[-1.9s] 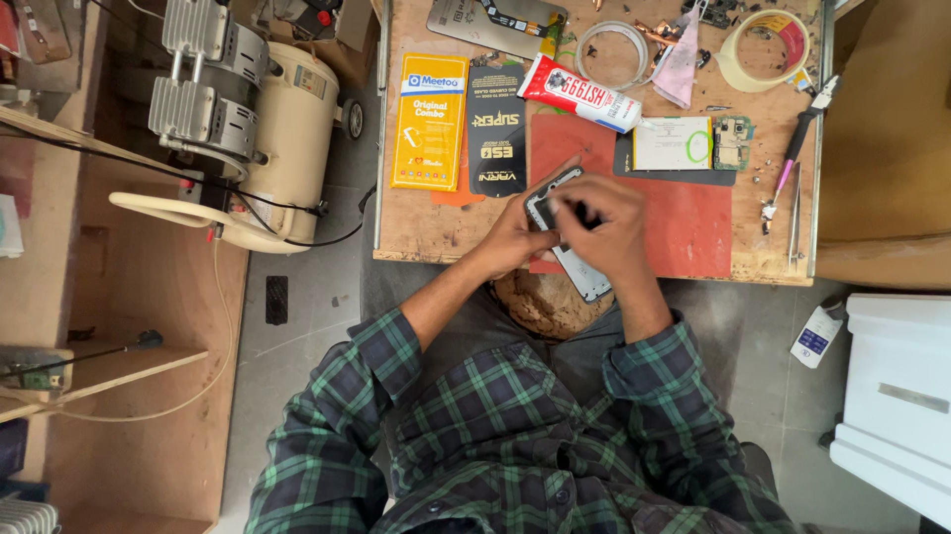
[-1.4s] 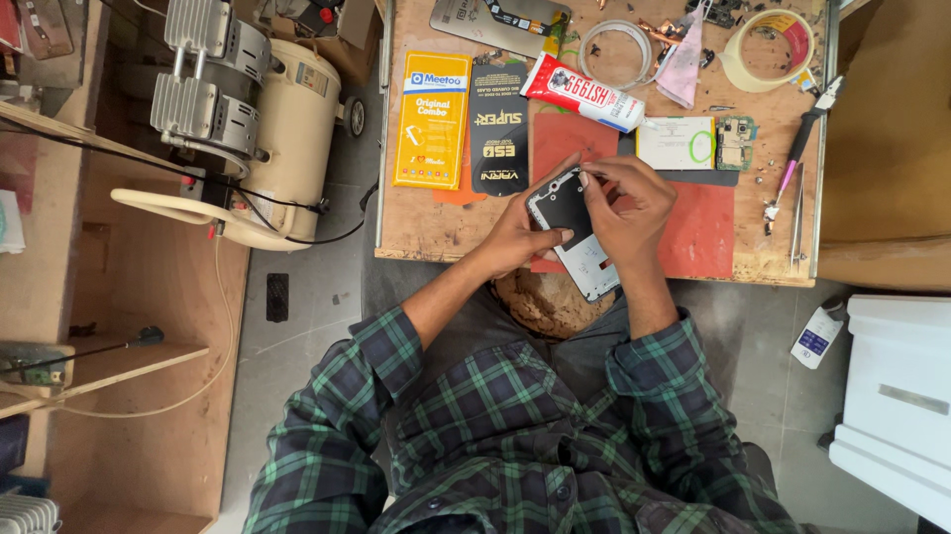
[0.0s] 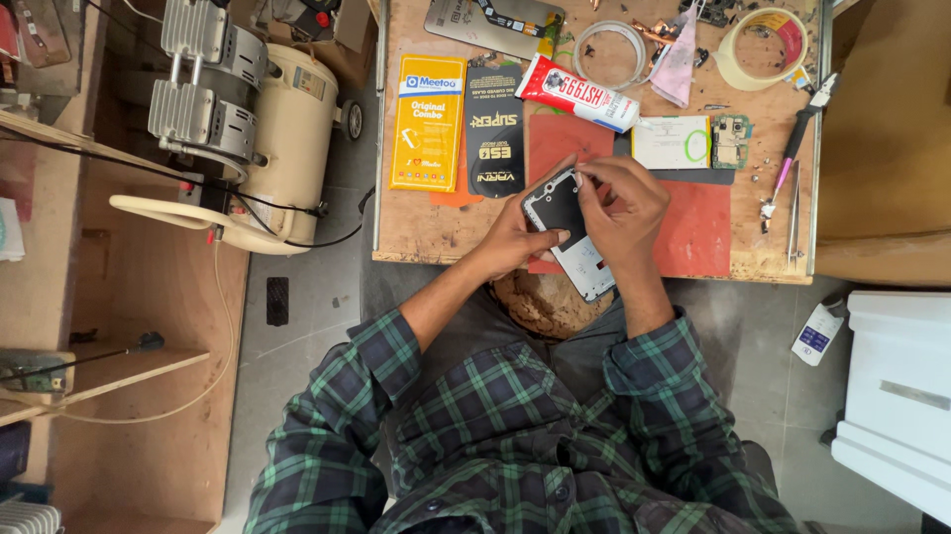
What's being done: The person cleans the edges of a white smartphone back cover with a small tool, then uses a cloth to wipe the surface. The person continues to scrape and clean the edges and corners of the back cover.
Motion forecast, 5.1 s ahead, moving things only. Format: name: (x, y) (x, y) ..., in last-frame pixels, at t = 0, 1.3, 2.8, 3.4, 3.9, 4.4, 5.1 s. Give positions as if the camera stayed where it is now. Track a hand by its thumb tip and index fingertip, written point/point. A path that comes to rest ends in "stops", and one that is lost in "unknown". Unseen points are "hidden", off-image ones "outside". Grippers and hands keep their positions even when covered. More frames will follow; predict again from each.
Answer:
white smartphone back cover with black patch: (571, 234) (570, 232) (567, 230) (598, 261) (606, 215) (575, 198) (576, 199)
small metal scraping blade: (581, 174) (579, 167) (582, 176) (723, 182) (679, 165) (661, 168) (536, 194)
left hand: (568, 239)/(570, 158) (568, 238)/(569, 160) (563, 238)/(561, 154) (581, 284)/(581, 246) (557, 240)/(578, 176) (553, 229)/(564, 166) (542, 239)/(554, 177)
right hand: (585, 172)/(584, 162) (584, 170)/(588, 161) (581, 178)/(590, 185) (743, 156)/(769, 135) (656, 160)/(648, 172) (671, 143)/(670, 129) (540, 195)/(543, 183)

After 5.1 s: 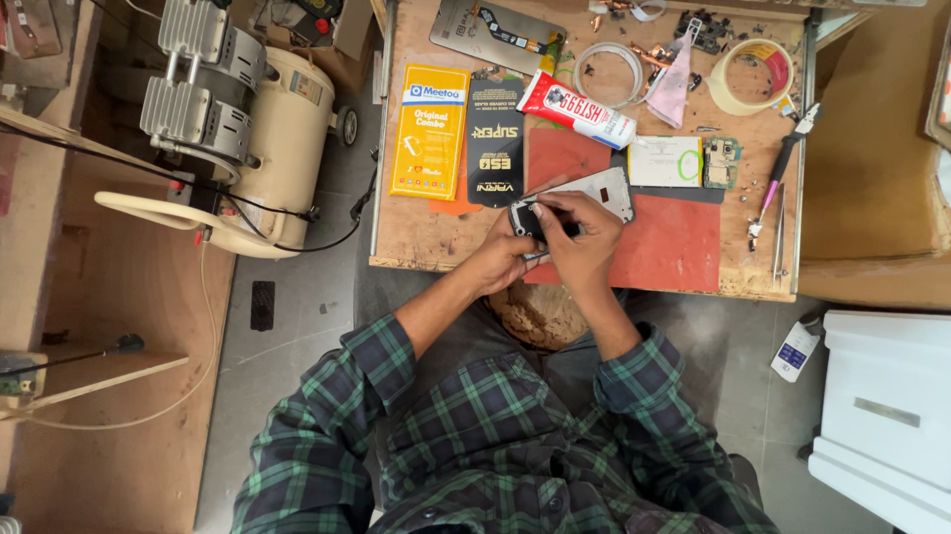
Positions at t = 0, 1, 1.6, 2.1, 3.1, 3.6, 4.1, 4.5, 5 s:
small metal scraping blade: (535, 206) (529, 206) (524, 207) (520, 212) (561, 195) (554, 196) (552, 197) (522, 208) (633, 172)
right hand: (539, 206)/(542, 196) (534, 210)/(537, 199) (531, 212)/(533, 202) (541, 220)/(532, 210) (557, 199)/(563, 191) (556, 199)/(562, 192) (554, 200)/(561, 193) (532, 214)/(539, 205) (636, 169)/(643, 171)

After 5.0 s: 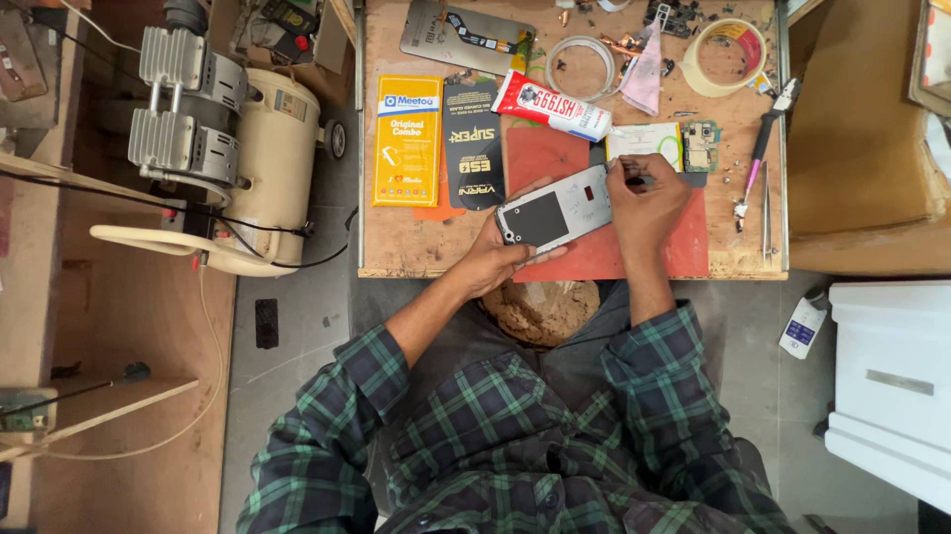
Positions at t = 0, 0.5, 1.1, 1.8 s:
white smartphone back cover with black patch: (557, 214) (556, 213) (636, 294) (568, 216)
small metal scraping blade: (614, 163) (600, 166) (625, 182) (654, 199)
left hand: (533, 256)/(547, 183) (534, 256)/(546, 185) (585, 321)/(602, 262) (542, 221)/(516, 169)
right hand: (617, 159)/(623, 161) (600, 169)/(603, 168) (725, 158)/(733, 153) (657, 201)/(662, 193)

